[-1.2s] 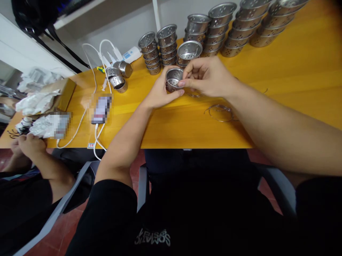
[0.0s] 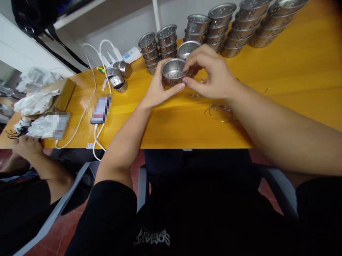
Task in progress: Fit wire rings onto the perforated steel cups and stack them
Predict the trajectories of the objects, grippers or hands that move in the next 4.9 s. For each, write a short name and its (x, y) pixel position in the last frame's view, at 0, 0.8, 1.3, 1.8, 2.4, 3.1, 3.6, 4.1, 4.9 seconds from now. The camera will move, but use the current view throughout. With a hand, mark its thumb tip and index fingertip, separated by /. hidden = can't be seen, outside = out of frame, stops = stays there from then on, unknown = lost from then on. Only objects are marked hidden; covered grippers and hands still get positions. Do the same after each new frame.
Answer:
perforated steel cup: (174, 72) (191, 43) (194, 44) (170, 52) (139, 62) (118, 58) stops
stack of perforated steel cups: (188, 52) (188, 52) (188, 52) (162, 67) (142, 79) (132, 72) stops
stack of perforated steel cups: (151, 56) (151, 56) (151, 56) (151, 56) (151, 56) (151, 56) (151, 56) (151, 56) (156, 71)
perforated steel cup: (147, 42) (147, 42) (147, 42) (147, 42) (147, 42) (147, 42) (147, 42) (147, 42) (155, 54)
left hand: (178, 86)/(173, 56) (177, 86)/(169, 64) (180, 85)/(175, 75) (184, 104)/(181, 104) (176, 111)/(181, 112) (176, 110)/(180, 112) unknown
right hand: (181, 84)/(183, 73) (194, 53)/(195, 47) (207, 57)/(204, 50) unknown

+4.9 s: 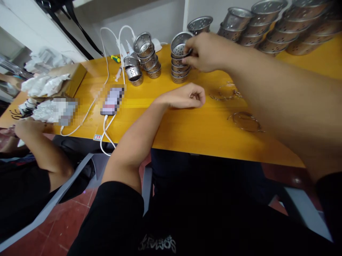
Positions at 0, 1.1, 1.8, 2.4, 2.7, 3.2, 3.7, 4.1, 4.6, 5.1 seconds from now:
stack of perforated steel cups: (180, 65) (207, 56) stops
perforated steel cup: (182, 45) (240, 11) (203, 81) (204, 80) (204, 80) (199, 79) (198, 76) (197, 78) (197, 75) (203, 77)
thin wire ring: hidden hidden hidden (228, 85) (229, 82) (232, 74) (243, 72) (238, 66) (238, 60) (222, 66)
left hand: (197, 108)/(202, 106) (199, 92)/(202, 85) (206, 95)/(204, 72) (211, 95)/(205, 74) (209, 95)/(205, 73) (210, 97)/(205, 72) (209, 90)/(205, 64) (210, 93)/(205, 68) (205, 90)/(200, 62) (206, 91)/(207, 61)
right hand: (184, 63)/(184, 60) (232, 26)/(238, 40) (231, 93)/(232, 80) (235, 85)/(234, 86) (234, 79)/(232, 80) (243, 69)/(234, 68) (241, 69)/(241, 64) (231, 66)/(233, 68) (232, 58)/(232, 67) (218, 68)/(217, 67)

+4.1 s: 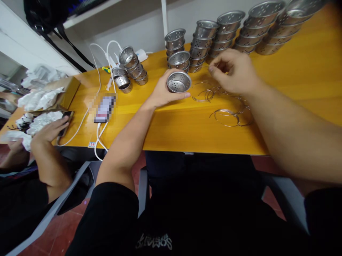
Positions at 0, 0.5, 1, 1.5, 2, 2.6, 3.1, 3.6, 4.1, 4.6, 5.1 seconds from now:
perforated steel cup: (178, 83) (179, 80) (184, 82) (189, 82) (190, 85) (186, 83) (187, 85) (186, 82) (183, 80) (181, 83) (168, 89)
thin wire ring: (213, 70) (210, 65) (197, 71) (192, 77) (191, 83) (191, 84) (189, 85) (189, 81) (184, 80) (182, 82) hidden
left hand: (190, 95)/(185, 74) (186, 93)/(181, 69) (187, 94)/(186, 68) (194, 98)/(189, 68) (198, 99)/(194, 74) (192, 94)/(191, 78) (194, 99)/(191, 79) (191, 95)/(188, 71) (188, 94)/(186, 68) (186, 95)/(185, 72) (172, 99)/(169, 83)
right hand: (206, 70)/(209, 72) (203, 64)/(207, 71) (192, 74)/(194, 73) (190, 74)/(190, 75) (186, 77)/(188, 78) (195, 85)/(196, 85) (192, 88)/(197, 85) (192, 77)/(192, 74) (187, 91)/(185, 87) (187, 88)/(181, 83) (190, 84)/(187, 78)

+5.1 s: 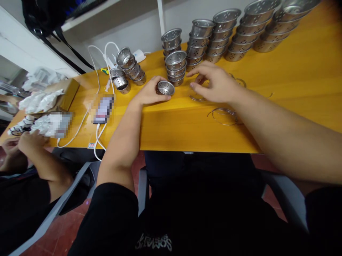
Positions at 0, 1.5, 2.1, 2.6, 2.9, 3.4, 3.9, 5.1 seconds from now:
perforated steel cup: (165, 89) hidden hidden (158, 89) stops
perforated steel cup: (176, 60) (169, 63) (167, 62) (189, 70) (195, 70) (191, 72) (189, 70) (196, 76)
thin wire ring: hidden hidden (204, 94) (204, 93) (209, 80) (210, 71) (215, 63) (201, 69)
left hand: (170, 99)/(167, 83) (173, 70)/(169, 65) (176, 67)/(163, 45) (200, 79)/(191, 58) (206, 72)/(193, 55) (200, 81)/(191, 58) (200, 80)/(189, 58) (207, 90)/(197, 64)

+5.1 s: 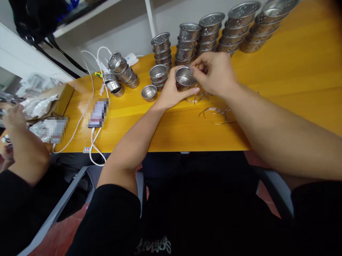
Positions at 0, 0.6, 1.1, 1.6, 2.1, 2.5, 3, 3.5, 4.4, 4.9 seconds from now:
perforated steel cup: (150, 93) (150, 93) (150, 93) (150, 93) (150, 93) (150, 93) (150, 93) (150, 93) (158, 98) (172, 99)
perforated steel cup: (185, 78) (183, 80) (183, 79) (183, 79) (181, 76) (181, 76) (180, 70) (157, 105) (167, 89) (172, 92)
thin wire ring: (190, 72) (185, 79) (184, 82) (183, 82) (183, 75) (181, 75) hidden hidden hidden hidden
left hand: (197, 91)/(187, 67) (192, 88)/(187, 69) (193, 88)/(186, 70) (193, 89)/(186, 70) (191, 83)/(183, 60) (188, 84)/(183, 58) (188, 74)/(179, 51) (162, 60)/(155, 58) (155, 78)/(154, 89) (170, 73)/(162, 85)
right hand: (191, 70)/(188, 71) (187, 78)/(191, 76) (183, 82)/(191, 78) (183, 83)/(190, 79) (190, 74)/(189, 74) (185, 84)/(181, 81) (195, 69)/(192, 53) (185, 72)/(185, 70) (171, 98)/(171, 96) (173, 99)/(175, 98)

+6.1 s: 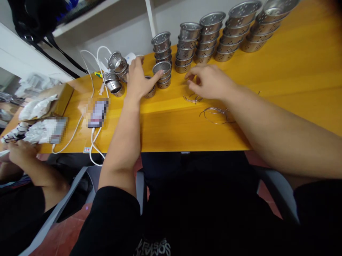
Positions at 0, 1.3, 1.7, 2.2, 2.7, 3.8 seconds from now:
perforated steel cup: (162, 70) (160, 68) (162, 72) (163, 72) (159, 60) (185, 80)
thin wire ring: (191, 97) (206, 85) (206, 84) (205, 83) (205, 80) (196, 73)
left hand: (162, 72)/(148, 57) (168, 74)/(160, 63) (168, 78)/(158, 79) (170, 79)/(158, 79) (168, 70)/(155, 42) (195, 88)/(187, 70)
right hand: (187, 84)/(184, 83) (215, 88)/(214, 91) (212, 85)/(211, 86) (209, 82)/(209, 82) (210, 75)/(205, 76) (196, 72)/(192, 73)

